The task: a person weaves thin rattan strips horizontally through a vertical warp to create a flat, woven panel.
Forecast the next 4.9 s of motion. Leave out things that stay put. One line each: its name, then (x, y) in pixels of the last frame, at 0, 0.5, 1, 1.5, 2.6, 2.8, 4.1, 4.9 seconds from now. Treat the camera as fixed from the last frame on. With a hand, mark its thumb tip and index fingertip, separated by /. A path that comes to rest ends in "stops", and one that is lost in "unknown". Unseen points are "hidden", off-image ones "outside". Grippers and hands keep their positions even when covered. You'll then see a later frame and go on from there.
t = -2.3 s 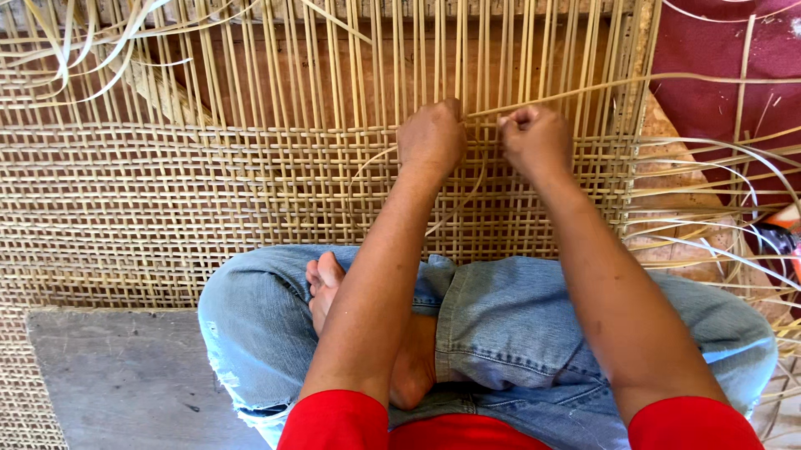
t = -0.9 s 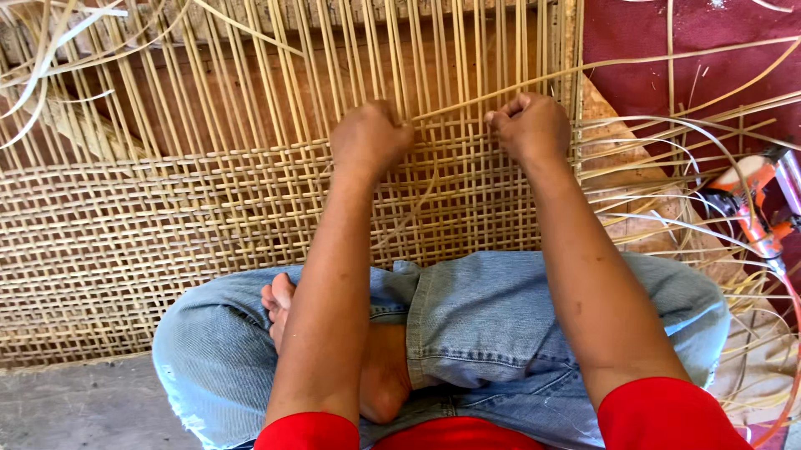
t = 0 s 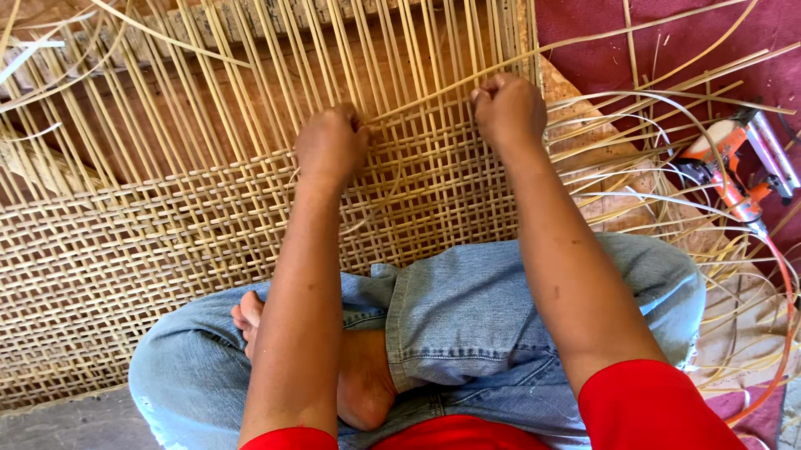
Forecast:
thin rattan strip: (399, 166) (401, 168) (402, 164) (403, 161) (402, 162) (402, 162) (410, 162) (507, 91)
left hand: (365, 132)/(363, 139) (357, 130)/(354, 137) (370, 128)/(361, 135) (371, 127)/(359, 136) (363, 129)/(358, 133) (361, 127)/(354, 131) (417, 121)/(376, 121) (390, 142)/(370, 143)
right hand: (476, 92)/(482, 92) (486, 90)/(501, 96) (517, 96)/(519, 92) (514, 91)/(523, 86) (526, 81)/(533, 82) (524, 78)/(536, 79) (540, 75)/(541, 75) (556, 84)/(559, 76)

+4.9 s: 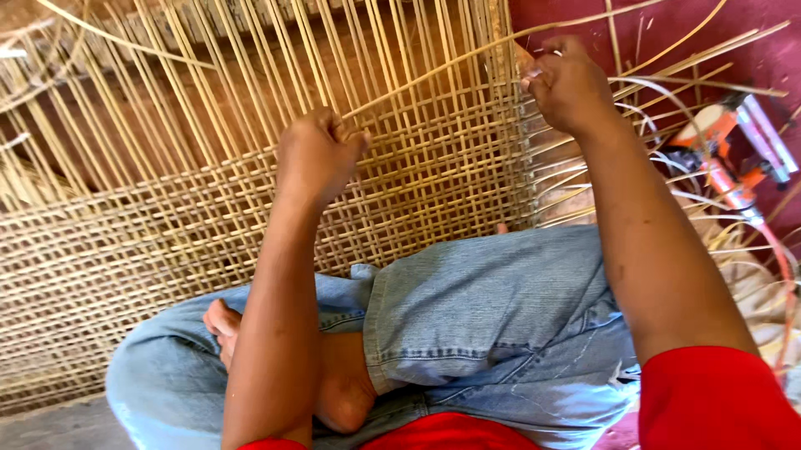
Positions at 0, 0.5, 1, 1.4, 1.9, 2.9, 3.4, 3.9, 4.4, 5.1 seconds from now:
thin rattan strip: (482, 86) (526, 76) (568, 68) (557, 76) (557, 69) (555, 72) (554, 73) (551, 78) (544, 89) (538, 91)
left hand: (357, 145)/(334, 147) (341, 129)/(336, 122) (347, 123)/(336, 84) (372, 133)/(349, 119) (367, 132)/(349, 127) (362, 134)/(346, 121) (361, 134)/(346, 121) (381, 139)/(362, 122) (485, 114)/(481, 101) (491, 110)/(489, 103)
right hand: (531, 78)/(535, 69) (558, 68)/(560, 74) (652, 67)/(651, 73) (533, 76)/(538, 81) (530, 66)/(541, 83) (538, 74)/(545, 82) (534, 75)/(542, 84) (532, 82)/(536, 71) (524, 103)/(529, 92) (543, 93)/(529, 95)

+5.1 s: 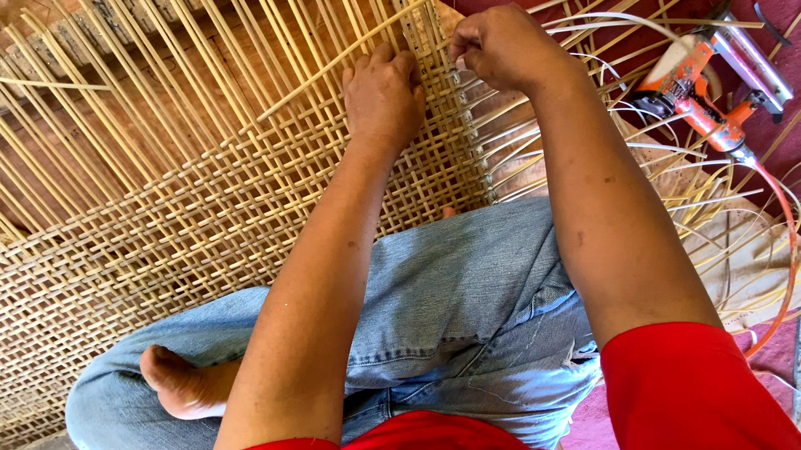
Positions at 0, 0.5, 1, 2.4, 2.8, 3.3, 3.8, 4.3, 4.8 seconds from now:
thin rattan strip: (468, 55) (477, 59) (478, 53) (476, 36) (483, 36) (482, 36) (470, 47) (454, 53) (468, 44)
left hand: (416, 86)/(413, 78) (416, 87)/(413, 78) (414, 89)/(413, 80) (382, 83)/(387, 74) (386, 88)/(387, 77) (386, 90)/(390, 82) (411, 120)/(395, 82) (451, 192)/(442, 147) (456, 198)/(443, 146)
right hand: (473, 56)/(460, 61) (474, 62)/(466, 63) (477, 55)/(469, 53) (458, 40)/(467, 41) (462, 43)/(471, 41) (456, 42)/(470, 33) (452, 47)/(454, 46) (452, 63)/(453, 58) (590, 197)/(591, 186)

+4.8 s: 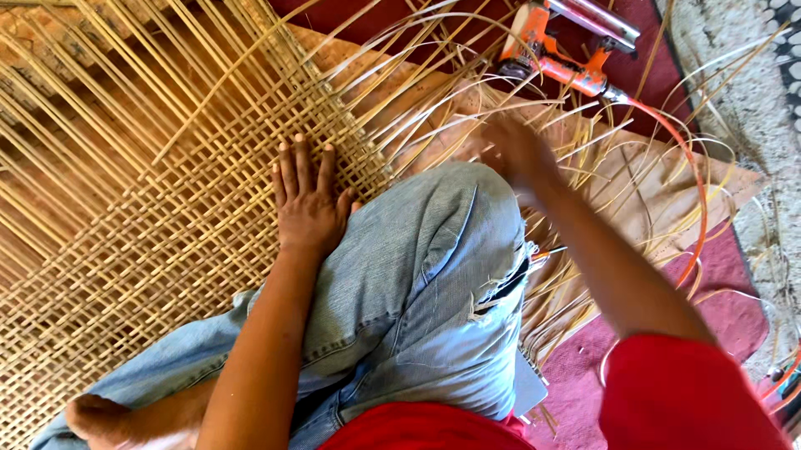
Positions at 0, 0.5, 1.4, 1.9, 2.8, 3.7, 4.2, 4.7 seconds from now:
thin rattan strip: (350, 63) (350, 63) (350, 63) (350, 63) (350, 63) (350, 63) (330, 64) (308, 65)
long thin rattan strip: (275, 27) (275, 27) (275, 27) (275, 27) (275, 27) (275, 27) (275, 27) (299, 44)
red-handled screwdriver: (543, 255) (491, 196) (337, 21) (323, 40) (336, 31) outside outside outside
left hand: (357, 188)/(331, 145) (356, 172)/(333, 132) (360, 146)/(339, 98) (360, 147)/(339, 100) (361, 147)/(341, 102) (293, 118)/(271, 84) (292, 123)/(282, 90) (187, 152)/(169, 140)
right hand: (480, 159)/(479, 150) (541, 266)/(539, 239) (334, 45)/(323, 47) (323, 39)/(309, 39) (328, 54)/(315, 46) (315, 28)/(329, 20) (319, 64)/(327, 69) (299, 35)/(306, 25)

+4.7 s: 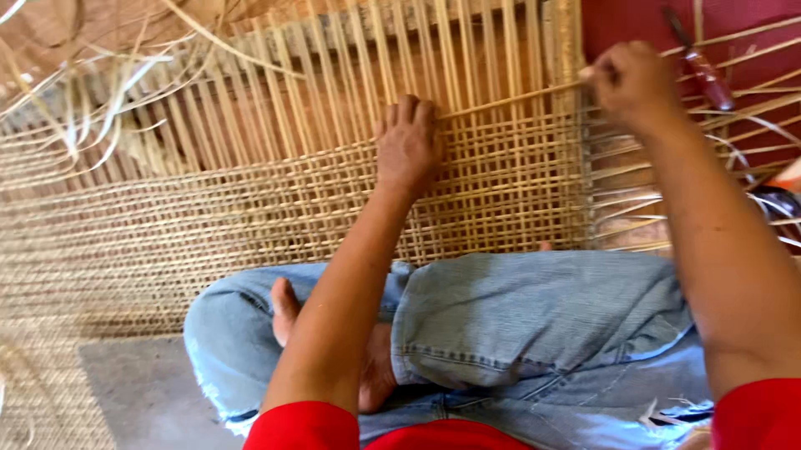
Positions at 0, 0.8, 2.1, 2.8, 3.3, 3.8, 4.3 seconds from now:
long thin rattan strip: (586, 81) (598, 93) (256, 134) (252, 118) (276, 120) (268, 99) (282, 92)
left hand: (439, 128)/(431, 112) (414, 143)/(419, 110) (411, 140)/(407, 131) (401, 138)/(397, 144) (395, 143)/(393, 148) (388, 145)/(385, 145) (398, 141)/(395, 138)
right hand: (586, 72)/(597, 66) (606, 82)/(621, 89) (457, 124)/(453, 122) (413, 143)/(404, 127) (425, 137)/(422, 127) (439, 122)/(442, 120) (463, 116)/(464, 116)

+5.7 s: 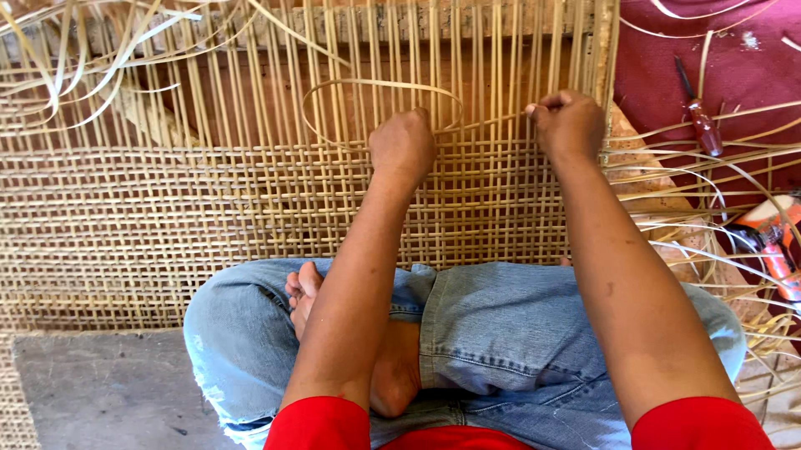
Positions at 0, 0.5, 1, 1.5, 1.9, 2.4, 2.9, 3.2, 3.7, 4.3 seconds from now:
long thin rattan strip: (382, 82) (391, 82) (401, 84) (411, 77) (413, 83) (415, 83) (422, 80) (421, 81) (425, 82) (438, 79)
left hand: (423, 137)/(423, 134) (424, 136)/(423, 137) (436, 136)/(422, 134) (426, 126)/(427, 127) (447, 132)/(431, 130) (443, 131)/(435, 131) (450, 119)/(443, 123) (431, 128)/(424, 125) (425, 121)/(423, 125) (450, 118)/(446, 127)
right hand: (536, 112)/(542, 109) (557, 114)/(558, 112) (574, 115)/(576, 114) (582, 109)/(585, 115) (594, 117)/(594, 114) (583, 118)/(605, 103) (612, 108)/(612, 117) (615, 99)/(613, 105) (614, 105)/(626, 106) (612, 100)/(619, 104)

